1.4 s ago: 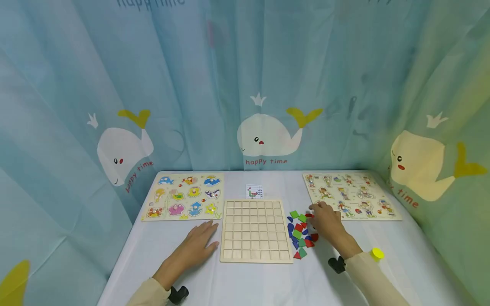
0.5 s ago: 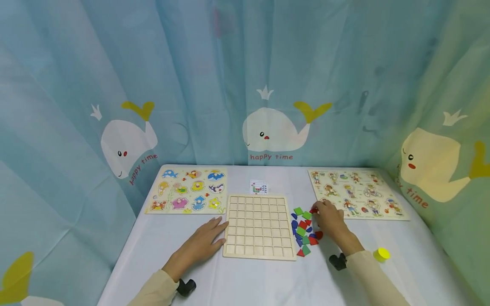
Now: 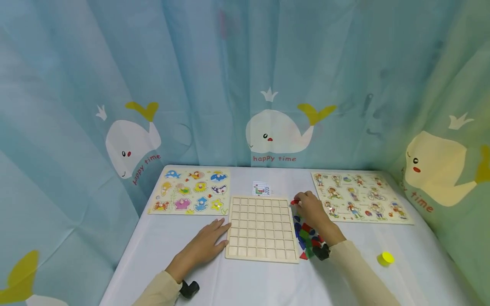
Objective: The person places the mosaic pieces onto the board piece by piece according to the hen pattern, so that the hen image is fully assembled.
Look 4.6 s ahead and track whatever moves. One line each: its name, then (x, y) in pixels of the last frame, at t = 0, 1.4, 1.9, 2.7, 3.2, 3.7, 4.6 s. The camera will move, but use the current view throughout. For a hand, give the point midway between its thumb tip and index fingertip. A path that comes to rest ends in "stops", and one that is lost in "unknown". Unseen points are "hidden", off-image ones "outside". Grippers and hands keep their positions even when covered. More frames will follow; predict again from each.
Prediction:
red quarter-circle mosaic piece: (294, 202) (244, 209) stops
right hand: (304, 204) (254, 211) (257, 210) (322, 227) (318, 222) stops

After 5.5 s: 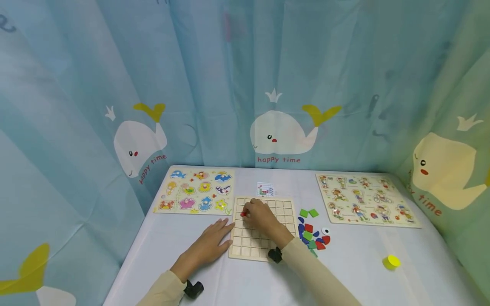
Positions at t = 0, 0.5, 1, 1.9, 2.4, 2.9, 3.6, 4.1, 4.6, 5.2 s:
white eye mosaic piece with black dot: (325, 231) (325, 231) (325, 231) (325, 231) (325, 230) (324, 228) (320, 225) (319, 226) (319, 225) (293, 209)
right hand: (253, 217) (249, 217) (248, 217) (274, 210) (326, 226) (331, 228) (329, 227) (328, 227) (328, 226) (303, 211)

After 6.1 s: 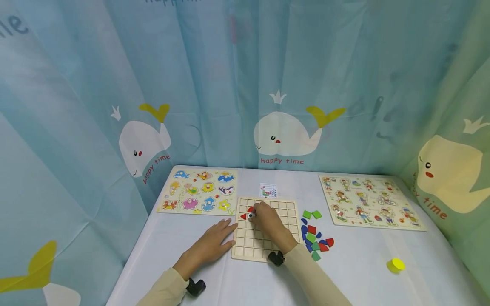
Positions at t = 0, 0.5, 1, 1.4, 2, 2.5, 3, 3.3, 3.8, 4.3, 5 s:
green square mosaic piece: (317, 214) (317, 214) (317, 214) (317, 214) (319, 212) (315, 214) (295, 212) (269, 218) (251, 223) stops
right hand: (260, 218) (261, 216) (261, 216) (278, 211) (327, 215) (326, 216) (306, 213) (279, 219) (259, 227) (259, 228) (309, 212)

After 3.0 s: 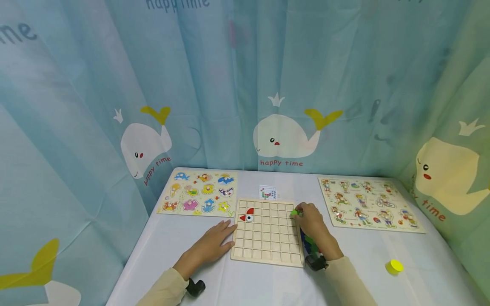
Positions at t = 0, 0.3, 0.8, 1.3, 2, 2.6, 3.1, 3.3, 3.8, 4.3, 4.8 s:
green square mosaic piece: (294, 213) (268, 219) (250, 224) stops
green square mosaic piece: (306, 216) (306, 216) (306, 216) (306, 216) (306, 216) (306, 213) (305, 216) (303, 214) (278, 222) (253, 233) (248, 233)
right hand: (304, 215) (278, 220) (258, 228) (258, 229) (308, 213) (315, 215) (315, 218) (313, 216) (288, 223) (263, 234) (257, 237)

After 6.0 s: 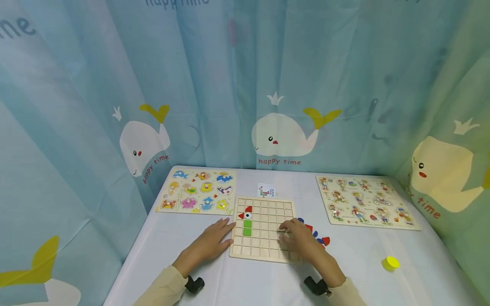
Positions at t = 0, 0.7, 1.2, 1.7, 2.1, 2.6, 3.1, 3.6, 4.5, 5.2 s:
red quarter-circle mosaic piece: hidden (320, 247) (320, 247) (321, 251) (320, 255) (324, 258) (324, 253) (303, 240) (246, 240) (247, 238)
right hand: (289, 235) (329, 250) (326, 248) (326, 252) (327, 257) (331, 260) (331, 257) (310, 242) (255, 244) (255, 242)

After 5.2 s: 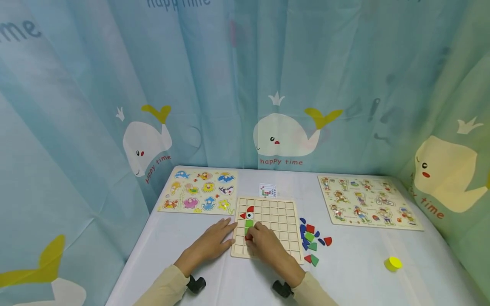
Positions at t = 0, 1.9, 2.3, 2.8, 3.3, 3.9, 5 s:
red quarter-circle mosaic piece: (328, 241) (330, 241) (333, 240) (331, 238) (292, 228) (259, 231) (258, 231)
right hand: (257, 241) (340, 241) (340, 242) (339, 240) (298, 231) (267, 235) (266, 234)

